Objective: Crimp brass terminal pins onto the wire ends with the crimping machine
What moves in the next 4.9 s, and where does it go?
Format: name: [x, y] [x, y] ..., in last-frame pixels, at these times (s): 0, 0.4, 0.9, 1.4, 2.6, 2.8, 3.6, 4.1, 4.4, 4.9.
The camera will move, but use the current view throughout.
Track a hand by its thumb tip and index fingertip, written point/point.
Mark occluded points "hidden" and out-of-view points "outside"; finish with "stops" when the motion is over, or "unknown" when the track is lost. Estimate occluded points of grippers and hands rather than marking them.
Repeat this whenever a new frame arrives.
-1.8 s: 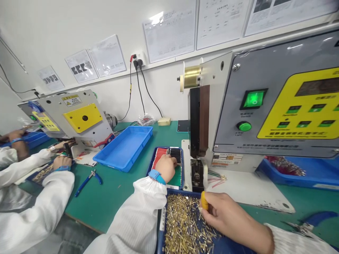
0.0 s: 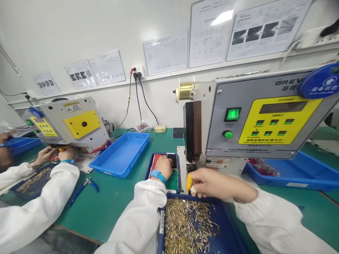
bunch of short colored wires: [173, 167] [173, 167] [181, 162] [187, 163] stops
left hand: [169, 165]/[171, 166] [170, 163]/[171, 165] [177, 161]/[179, 163] [183, 163]/[186, 162] stops
right hand: [195, 192]/[195, 195] [198, 170]/[199, 172] [196, 163]/[198, 168] stops

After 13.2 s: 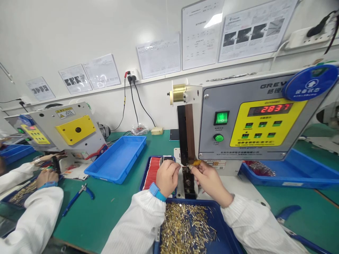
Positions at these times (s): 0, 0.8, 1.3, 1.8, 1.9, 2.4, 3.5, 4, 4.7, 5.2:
brass terminal pin: hidden hidden hidden hidden hidden hidden [191, 181] [188, 172] [188, 167] [188, 168]
bunch of short colored wires: hidden hidden hidden hidden hidden hidden hidden hidden [153, 163] [164, 162]
left hand: [177, 167]/[180, 166] [179, 168]/[181, 168] [179, 168]/[181, 169] [179, 169]/[181, 169] [179, 169]/[181, 169] [178, 169]/[180, 169] [151, 167]/[153, 168] [151, 166]/[153, 168] [152, 165]/[153, 168] [161, 166]/[164, 166]

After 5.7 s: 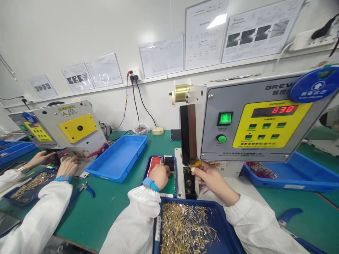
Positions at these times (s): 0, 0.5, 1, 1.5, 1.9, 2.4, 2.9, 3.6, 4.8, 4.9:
brass terminal pin: [189, 168] [190, 168] [189, 168] [190, 166] [193, 168] [194, 173] [192, 169] stops
bunch of short colored wires: [172, 171] [171, 172] [170, 171] [169, 165] [167, 165] [167, 164] [168, 164] [178, 164] [183, 166] [183, 166]
left hand: [166, 173]/[168, 175] [167, 173]/[169, 175] [167, 172]/[168, 174] [167, 166]/[168, 168] [165, 168]/[167, 170] [166, 166]/[167, 169] [166, 165]/[168, 167] [176, 165]/[179, 165] stops

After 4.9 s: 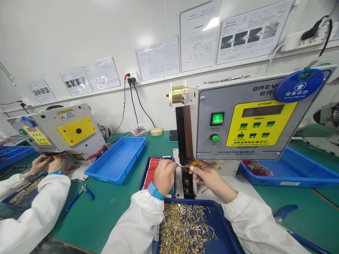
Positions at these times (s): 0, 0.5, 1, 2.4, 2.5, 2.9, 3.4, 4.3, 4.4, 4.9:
bunch of short colored wires: [180, 166] [180, 166] [180, 166] [181, 166] [181, 166] [181, 166] [181, 165] [181, 166] [181, 166] [201, 169]
right hand: [189, 165]/[192, 170] [189, 166]/[191, 170] [189, 165]/[191, 170] [189, 165]/[192, 169] [189, 165]/[191, 169] [189, 165]/[192, 170] [188, 165]/[192, 170] [189, 165]/[193, 170] [189, 166]/[192, 170] [206, 167]/[207, 171]

